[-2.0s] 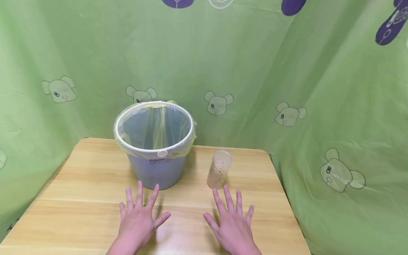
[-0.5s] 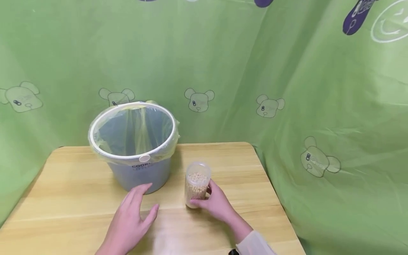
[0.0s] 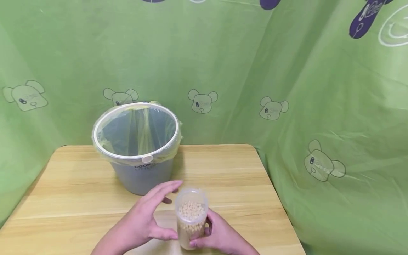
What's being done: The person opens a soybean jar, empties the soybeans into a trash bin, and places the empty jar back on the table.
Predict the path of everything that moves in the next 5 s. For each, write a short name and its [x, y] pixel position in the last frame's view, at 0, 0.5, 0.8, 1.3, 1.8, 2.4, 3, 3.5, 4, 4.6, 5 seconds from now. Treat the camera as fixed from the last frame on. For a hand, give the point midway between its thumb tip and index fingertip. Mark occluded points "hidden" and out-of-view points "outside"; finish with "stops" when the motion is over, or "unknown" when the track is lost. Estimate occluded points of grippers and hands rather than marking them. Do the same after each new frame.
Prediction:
clear plastic soybean jar: [191, 222] [185, 234] [186, 232] [185, 230] [185, 222] [182, 224] [184, 212] [189, 220] [186, 215] [185, 216] [190, 214]
clear round jar lid: [192, 203] [183, 225] [183, 220] [180, 215] [180, 208] [176, 207] [176, 197] [187, 205] [179, 201] [175, 201] [165, 190]
left hand: [192, 208] [199, 225] [199, 220] [196, 212] [192, 207] [189, 199] [193, 191] [191, 198] [196, 195] [193, 198] [183, 185]
right hand: [199, 221] [194, 235] [193, 236] [192, 229] [193, 222] [194, 227] [195, 217] [199, 222] [195, 220] [196, 222] [200, 219]

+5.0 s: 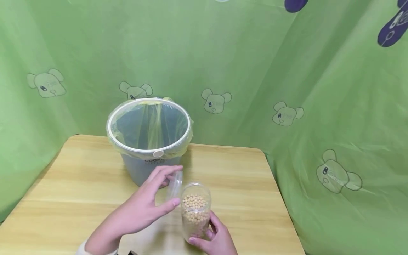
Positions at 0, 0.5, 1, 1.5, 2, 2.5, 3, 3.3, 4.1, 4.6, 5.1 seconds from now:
clear plastic soybean jar: [196, 212] [215, 207] [224, 205] [235, 190] [244, 166] [222, 139] [206, 127] [200, 132] [201, 130] [202, 127] [202, 126]
clear round jar lid: [175, 186] [153, 206] [145, 218] [140, 219] stops
left hand: [192, 183] [167, 203] [157, 213] [149, 208] [122, 155] [134, 126] [138, 128] unknown
right hand: [205, 219] [221, 217] [229, 215] [238, 199] [245, 176] [229, 150] [217, 138] [213, 140] [219, 135] [224, 131] [225, 128]

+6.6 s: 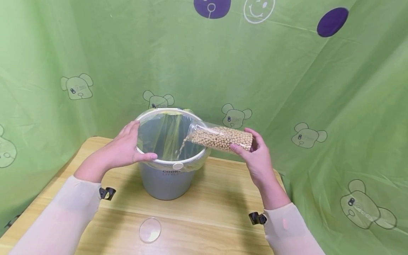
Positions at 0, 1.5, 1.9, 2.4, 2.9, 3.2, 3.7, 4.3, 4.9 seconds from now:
right hand: [247, 137] [248, 133] [248, 133] [248, 132] [248, 132] [247, 131] [247, 130] stops

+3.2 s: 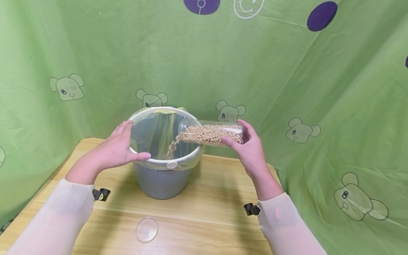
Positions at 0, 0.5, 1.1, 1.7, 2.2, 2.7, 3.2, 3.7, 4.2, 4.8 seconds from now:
right hand: [240, 128] [240, 127] [239, 126] [239, 125] [239, 125] [239, 124] [239, 123] [238, 121] [238, 119] [236, 117]

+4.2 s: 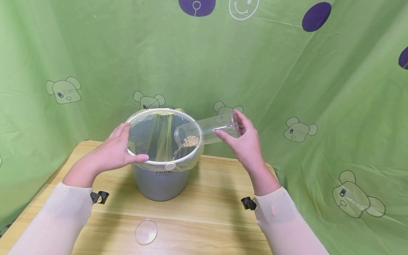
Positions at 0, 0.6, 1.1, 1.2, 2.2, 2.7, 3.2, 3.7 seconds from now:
clear plastic soybean jar: [207, 130] [208, 129] [207, 129] [209, 128] [211, 128] [213, 134] [213, 139] [224, 155]
right hand: [235, 120] [233, 118] [231, 117] [232, 117] [238, 116] [241, 131] [234, 151] [235, 166]

